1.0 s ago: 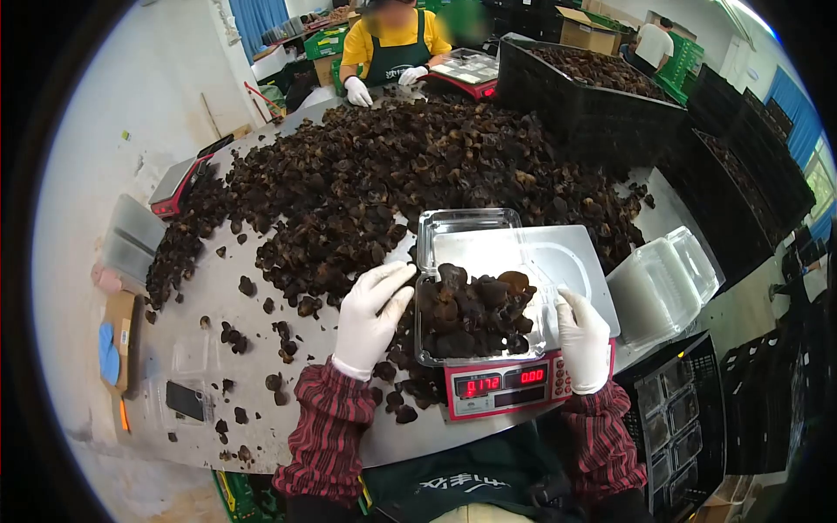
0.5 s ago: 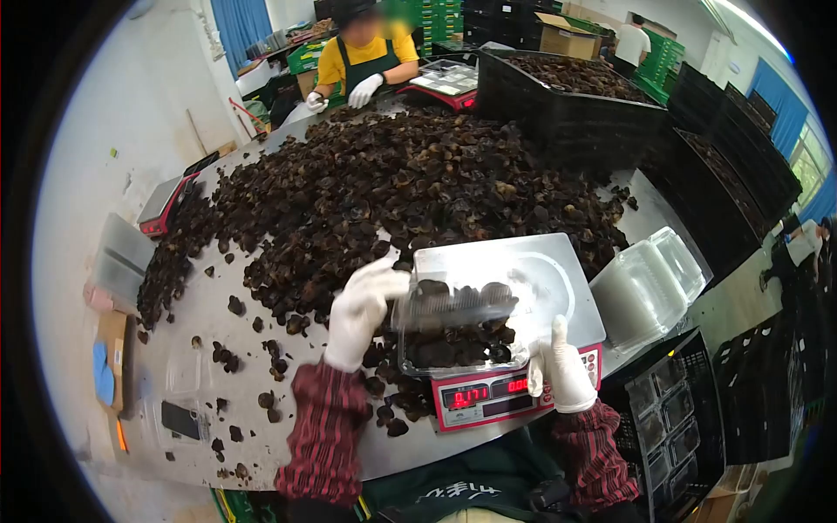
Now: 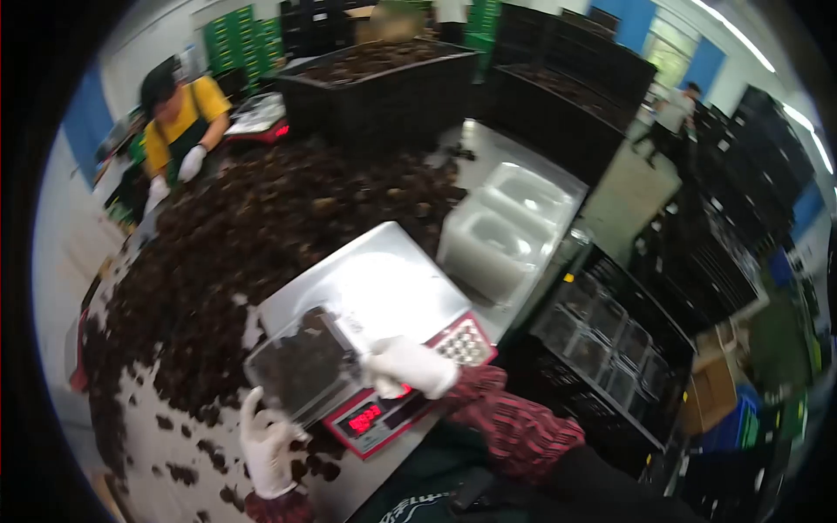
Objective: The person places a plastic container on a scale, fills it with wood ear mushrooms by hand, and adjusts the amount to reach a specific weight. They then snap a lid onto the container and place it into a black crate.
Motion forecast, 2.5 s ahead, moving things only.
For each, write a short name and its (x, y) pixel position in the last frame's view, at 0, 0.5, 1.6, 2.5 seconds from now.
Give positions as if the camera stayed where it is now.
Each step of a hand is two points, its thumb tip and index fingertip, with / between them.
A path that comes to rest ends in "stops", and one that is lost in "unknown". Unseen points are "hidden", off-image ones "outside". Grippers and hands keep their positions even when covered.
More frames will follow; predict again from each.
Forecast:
clear plastic clamshell container of wood ear mushrooms: (303, 366) (438, 376) hidden hidden
left hand: (288, 427)/(259, 390) (399, 435)/(371, 393) (358, 451)/(359, 436) (226, 404)/(217, 377)
right hand: (366, 360)/(372, 379) (509, 377)/(508, 389) (572, 260)/(568, 263) (483, 247)/(497, 249)

